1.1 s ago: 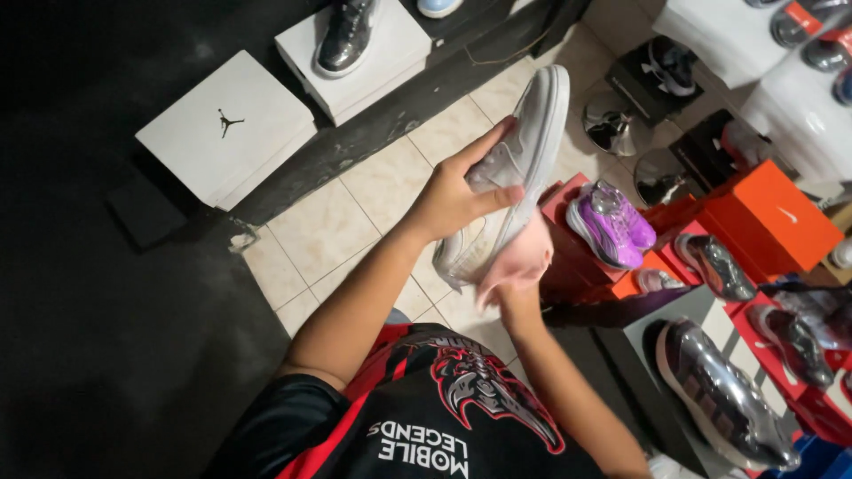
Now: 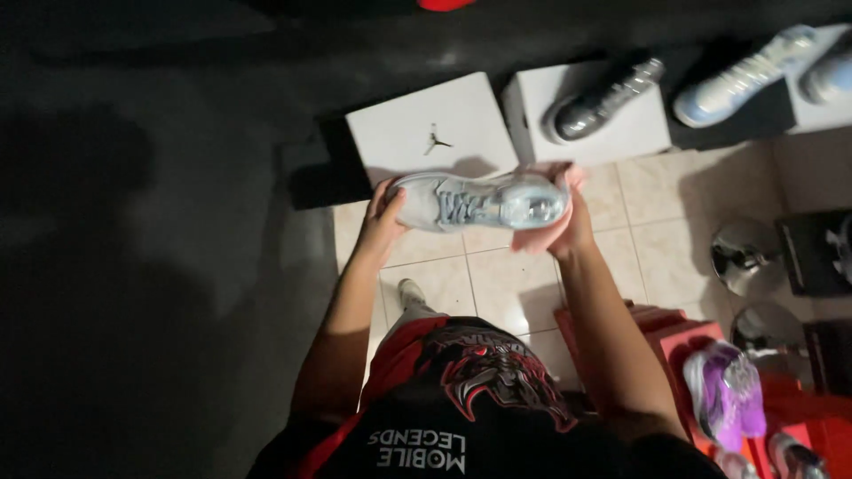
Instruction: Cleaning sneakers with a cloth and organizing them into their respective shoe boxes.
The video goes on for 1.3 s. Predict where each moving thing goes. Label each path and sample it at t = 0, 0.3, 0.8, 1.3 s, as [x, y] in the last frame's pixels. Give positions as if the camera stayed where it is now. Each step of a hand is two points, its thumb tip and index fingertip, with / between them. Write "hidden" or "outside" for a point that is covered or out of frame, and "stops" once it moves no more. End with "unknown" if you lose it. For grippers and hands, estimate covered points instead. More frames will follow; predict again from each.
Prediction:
white and pale blue sneaker: [477, 202] [464, 152] [432, 125] [443, 144]
pink cleaning cloth: [552, 220] [535, 124] [505, 94] [531, 166]
left hand: [405, 186]/[401, 176] [396, 180]/[394, 176] [383, 160]/[372, 159] [392, 177]/[381, 171]
right hand: [559, 165]/[531, 170] [546, 93]/[523, 94] [516, 63]/[510, 74] [534, 157]/[537, 149]

